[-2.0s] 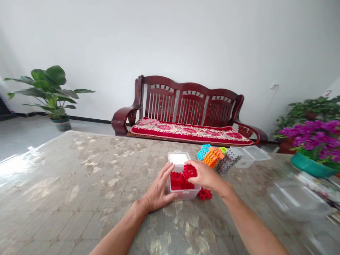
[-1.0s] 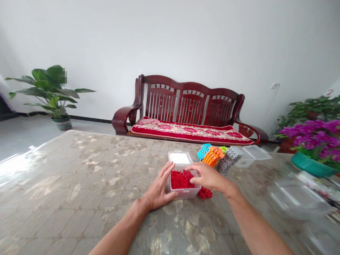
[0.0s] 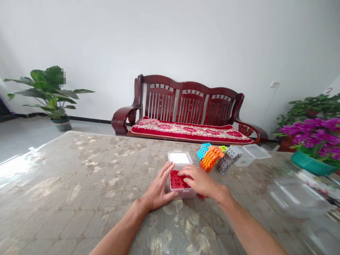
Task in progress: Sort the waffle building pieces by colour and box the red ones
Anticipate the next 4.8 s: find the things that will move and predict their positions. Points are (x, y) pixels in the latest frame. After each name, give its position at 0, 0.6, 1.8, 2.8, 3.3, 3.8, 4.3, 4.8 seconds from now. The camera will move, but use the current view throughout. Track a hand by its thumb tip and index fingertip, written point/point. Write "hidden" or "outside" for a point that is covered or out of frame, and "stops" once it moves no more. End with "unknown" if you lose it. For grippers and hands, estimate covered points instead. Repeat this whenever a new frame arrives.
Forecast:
red waffle piece: hidden (204, 191) (183, 173) hidden hidden hidden hidden hidden
red waffle piece: hidden hidden hidden (205, 192) (208, 175) (186, 177) stops
right hand: (186, 179)/(177, 178) (210, 194)/(202, 182) (190, 169)/(182, 167) (209, 199)/(203, 188) (212, 181)/(207, 176) (196, 179)/(189, 176) (197, 178)/(191, 178) (191, 182)/(188, 182)

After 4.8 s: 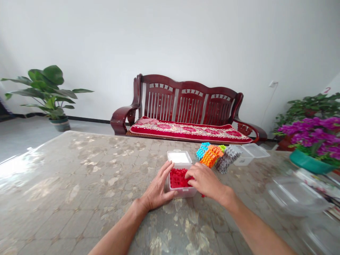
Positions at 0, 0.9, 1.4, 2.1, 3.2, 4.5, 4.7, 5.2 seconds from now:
red waffle piece: (203, 196) (203, 196) (203, 196) (205, 190) (192, 170) hidden hidden hidden
right hand: (191, 181)/(187, 181) (191, 175)/(185, 176) (189, 177)/(188, 180) (212, 195)/(204, 190) (201, 174)/(191, 170) (190, 164)/(191, 156) (191, 164)/(191, 155) (194, 166)/(192, 156)

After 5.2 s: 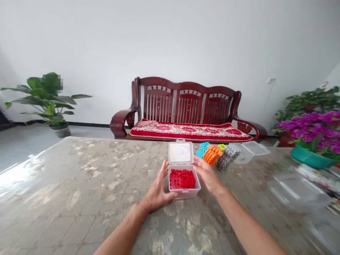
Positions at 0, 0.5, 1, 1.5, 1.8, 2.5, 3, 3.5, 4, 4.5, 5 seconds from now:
clear plastic box with labelled hinged lid: (184, 182) (184, 184) (184, 185) (183, 187) (181, 188) (183, 187) (201, 192) (223, 197) (239, 190) (239, 189) (192, 176)
left hand: (178, 194)/(164, 161) (178, 193)/(165, 161) (178, 195)/(174, 167) (178, 199)/(176, 170) (180, 195)/(178, 171) (181, 193)/(177, 172) (197, 201)/(191, 173) (214, 208)/(212, 179) (233, 205)/(226, 178) (237, 202)/(230, 178) (191, 186)/(182, 169)
right hand: (193, 167)/(191, 156) (203, 162)/(196, 164) (192, 179)/(191, 170) (182, 195)/(181, 170) (180, 198)/(179, 170) (185, 199)/(183, 170) (203, 206)/(207, 172) (232, 216)/(234, 180) (254, 206)/(259, 193) (249, 205)/(254, 190) (239, 213)/(229, 201)

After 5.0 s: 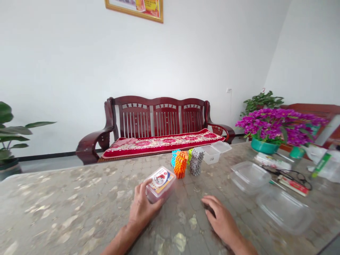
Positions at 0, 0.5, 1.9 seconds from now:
clear plastic box with labelled hinged lid: (161, 186) (152, 163) (153, 160)
left hand: (161, 197)/(152, 181) (157, 169)/(145, 161) (147, 192)/(148, 181)
right hand: (209, 212)/(201, 202) (209, 211)/(201, 206) (212, 155)/(212, 156)

